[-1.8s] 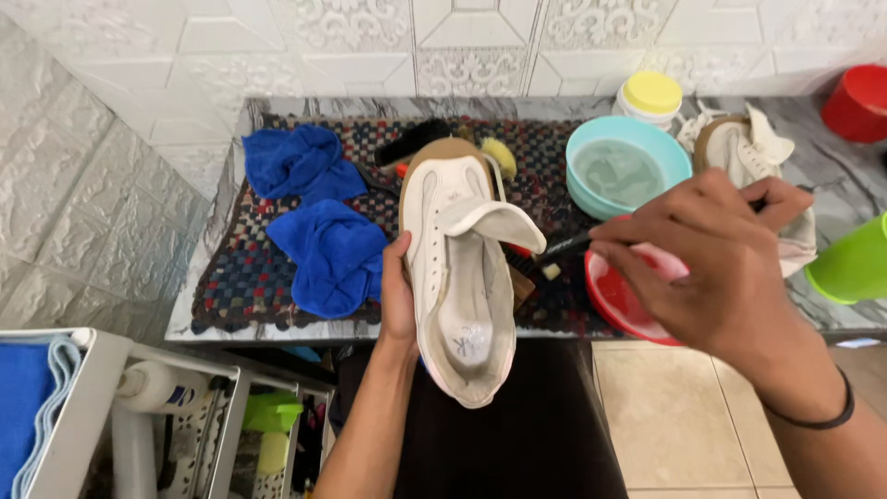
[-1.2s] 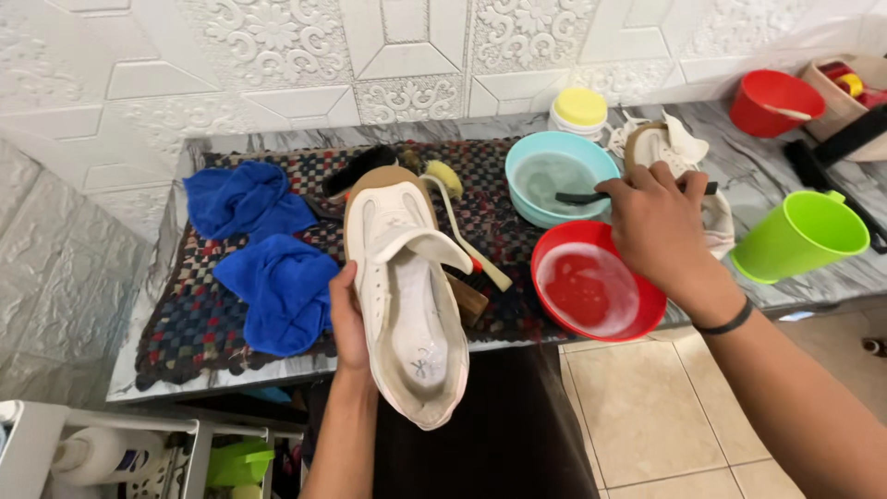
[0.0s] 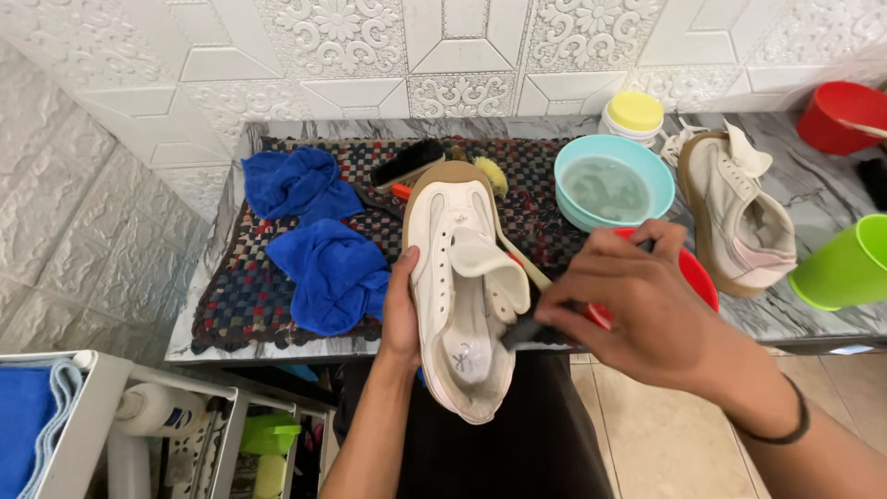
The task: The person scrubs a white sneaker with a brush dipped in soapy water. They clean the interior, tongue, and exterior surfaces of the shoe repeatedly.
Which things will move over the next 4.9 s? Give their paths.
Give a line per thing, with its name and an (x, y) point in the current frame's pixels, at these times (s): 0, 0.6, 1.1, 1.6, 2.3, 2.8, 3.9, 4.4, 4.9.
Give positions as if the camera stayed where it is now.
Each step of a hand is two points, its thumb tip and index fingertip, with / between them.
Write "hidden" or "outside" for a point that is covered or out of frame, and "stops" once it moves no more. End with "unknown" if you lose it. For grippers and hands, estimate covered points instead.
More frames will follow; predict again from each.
white sneaker with gum sole: (459, 288) (450, 284) (444, 333) (423, 376) (423, 285) (432, 335) (447, 315) stops
black long-handled scrub brush: (575, 298) (606, 294) (573, 340) (609, 359) (534, 315) (507, 301) (682, 303) (561, 293) (568, 292)
left hand: (416, 258)/(449, 239) (402, 264)/(437, 240) (396, 340)/(425, 298) (359, 378)/(399, 331) (368, 295)/(384, 256) (430, 367)/(439, 282) (463, 303)/(474, 296) (468, 297)/(471, 295) (472, 298)/(472, 293)
right hand: (539, 321)/(546, 328) (558, 316)/(566, 322) (552, 355)/(551, 361) (591, 368)/(587, 362) (496, 349)/(519, 297) (481, 319)/(481, 300) (665, 316)/(652, 305) (542, 299)/(543, 296) (541, 301)/(541, 301)

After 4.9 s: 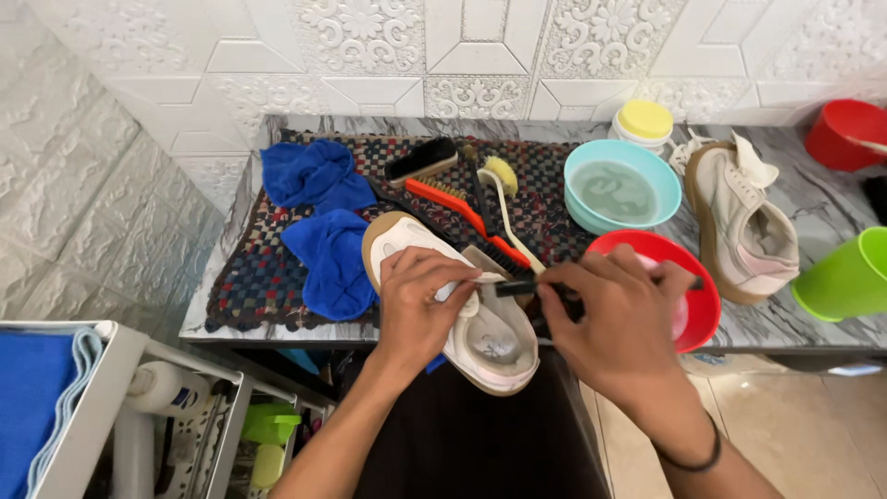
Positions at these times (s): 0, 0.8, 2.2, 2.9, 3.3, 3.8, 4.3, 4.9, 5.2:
black long-handled scrub brush: (575, 286) (550, 276) (724, 270) (571, 247) (542, 265) (529, 256) (721, 270) (582, 266) (585, 245)
left hand: (480, 289)/(481, 283) (476, 288)/(478, 283) (495, 263)/(497, 265) (494, 255)/(495, 262) (494, 257)/(495, 261) (494, 254)/(495, 263) (495, 279)/(495, 264) (498, 273)/(492, 273) (501, 269)/(493, 270)
right hand: (548, 293)/(548, 294) (519, 285)/(517, 286) (714, 285)/(683, 269) (548, 267)/(524, 263) (523, 297)/(520, 298) (519, 293)/(514, 298) (684, 295)/(681, 277) (550, 291)/(533, 282) (557, 274)/(535, 272)

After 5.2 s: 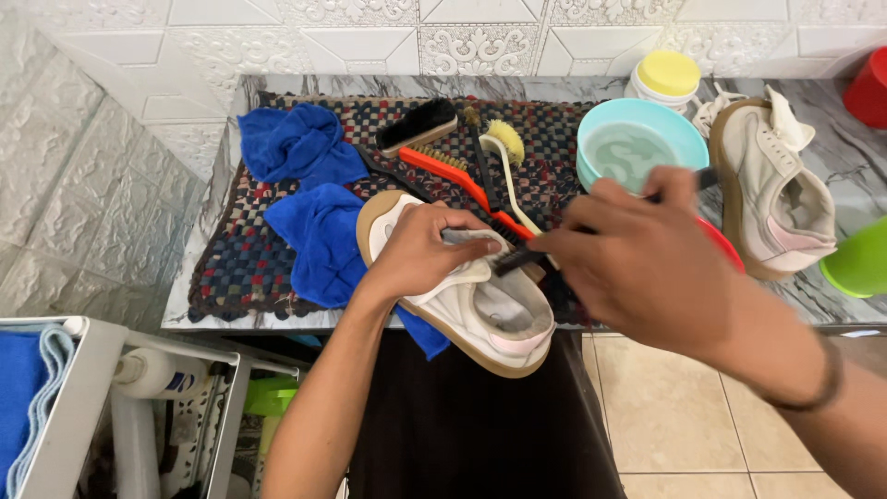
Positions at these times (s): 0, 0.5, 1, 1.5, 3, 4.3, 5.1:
black long-handled scrub brush: (599, 225) (611, 245) (584, 218) (610, 252) (669, 275) (476, 253) (587, 208)
left hand: (503, 250)/(494, 249) (500, 247)/(494, 246) (496, 246)/(492, 244) (498, 245)/(493, 242) (504, 263)/(505, 260) (402, 283)/(417, 269) (463, 375)/(496, 336)
right hand: (566, 258)/(542, 255) (585, 279)/(567, 287) (551, 246)/(528, 244) (596, 272)/(562, 287) (669, 301)/(631, 273) (498, 276)/(486, 272) (618, 220)/(586, 204)

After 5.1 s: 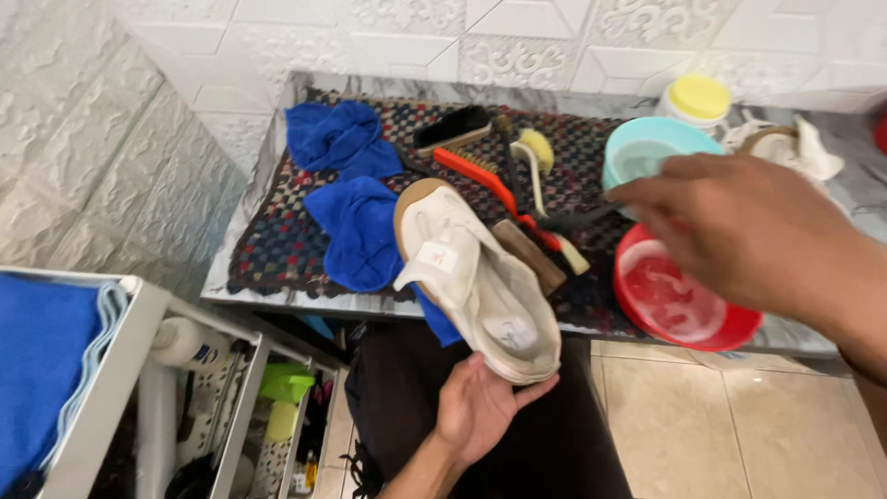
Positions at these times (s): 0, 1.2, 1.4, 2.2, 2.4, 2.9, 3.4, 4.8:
white sneaker with gum sole: (478, 281) (533, 273) (532, 274) (534, 271) (537, 271) (538, 268) (541, 270) (547, 270)
black long-handled scrub brush: (617, 211) (665, 308) (574, 294) (568, 276) (546, 315) (550, 304) (567, 296) (582, 302)
left hand: (482, 363)/(516, 331) (452, 289)/(510, 359) (460, 292)/(491, 345) (466, 296)/(499, 350) (463, 302)/(494, 348) (468, 304)/(520, 317) (472, 305)/(526, 319) (477, 307)/(515, 349)
right hand: (646, 223)/(615, 207) (674, 331)/(649, 323) (578, 315)/(556, 313) (552, 312)/(553, 311) (546, 349)/(539, 344) (537, 354)/(512, 324) (556, 326)/(549, 318) (570, 321)/(554, 312)

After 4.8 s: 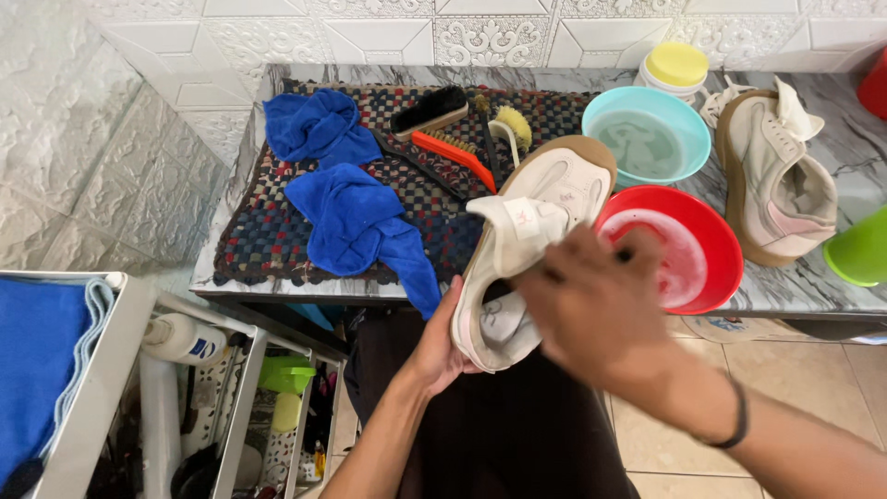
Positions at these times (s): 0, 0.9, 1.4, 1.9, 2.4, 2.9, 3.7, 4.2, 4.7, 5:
white sneaker with gum sole: (527, 247) (445, 150) (452, 150) (459, 147) (461, 149) (452, 149) (447, 148) (451, 144) (451, 151) (449, 153)
black long-handled scrub brush: (554, 273) (715, 158) (718, 232) (581, 166) (546, 198) (600, 169) (704, 153) (720, 237) (725, 245) (703, 270)
left hand: (459, 287)/(498, 326) (425, 225)/(433, 190) (434, 225)/(438, 192) (442, 228)/(452, 199) (439, 225)/(448, 195) (432, 213)/(443, 183) (420, 214)/(438, 180) stops
right hand: (544, 293)/(528, 284) (721, 179)/(703, 166) (729, 247)/(703, 235) (565, 152)/(549, 173) (533, 224)/(514, 218) (584, 197)/(574, 195) (702, 170)/(699, 149) (722, 253)/(711, 242) (739, 264)/(716, 248) (706, 288)/(694, 272)

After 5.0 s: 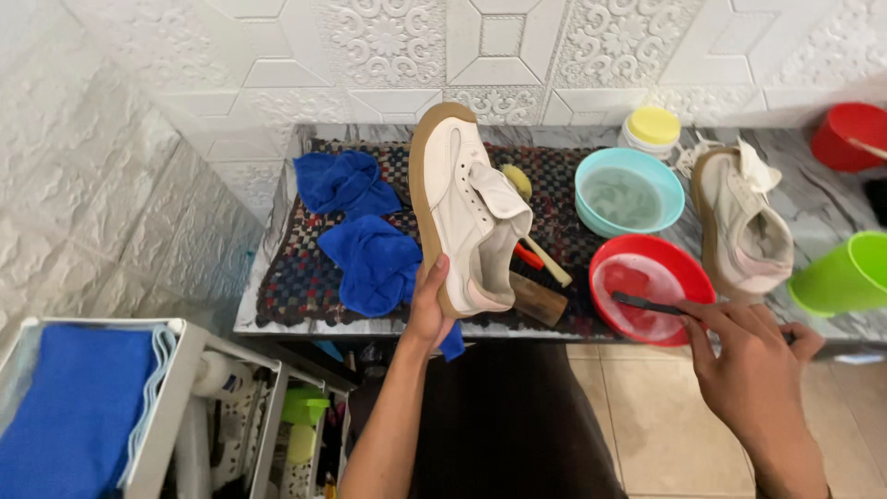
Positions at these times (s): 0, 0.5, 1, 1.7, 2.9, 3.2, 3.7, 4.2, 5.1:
white sneaker with gum sole: (464, 212) (457, 223) (522, 321) (503, 326) (511, 310) (508, 313) (484, 312) (481, 312) (499, 313)
black long-handled scrub brush: (686, 313) (707, 322) (665, 368) (651, 350) (636, 315) (620, 322) (704, 284) (707, 309) (604, 347)
left hand: (445, 264)/(455, 235) (434, 273)/(453, 244) (520, 397)/(494, 340) (488, 400)/(480, 348) (496, 373)/(478, 321) (491, 373)/(476, 325) (469, 368)/(472, 331) (466, 371)/(471, 336) (490, 377)/(470, 325)
right hand: (690, 329)/(679, 315) (714, 342)/(705, 325) (637, 382)/(650, 384) (616, 355)/(621, 357) (593, 330)/(595, 333) (589, 338)/(594, 347) (669, 301)/(675, 286) (687, 321)/(684, 315) (591, 360)/(586, 362)

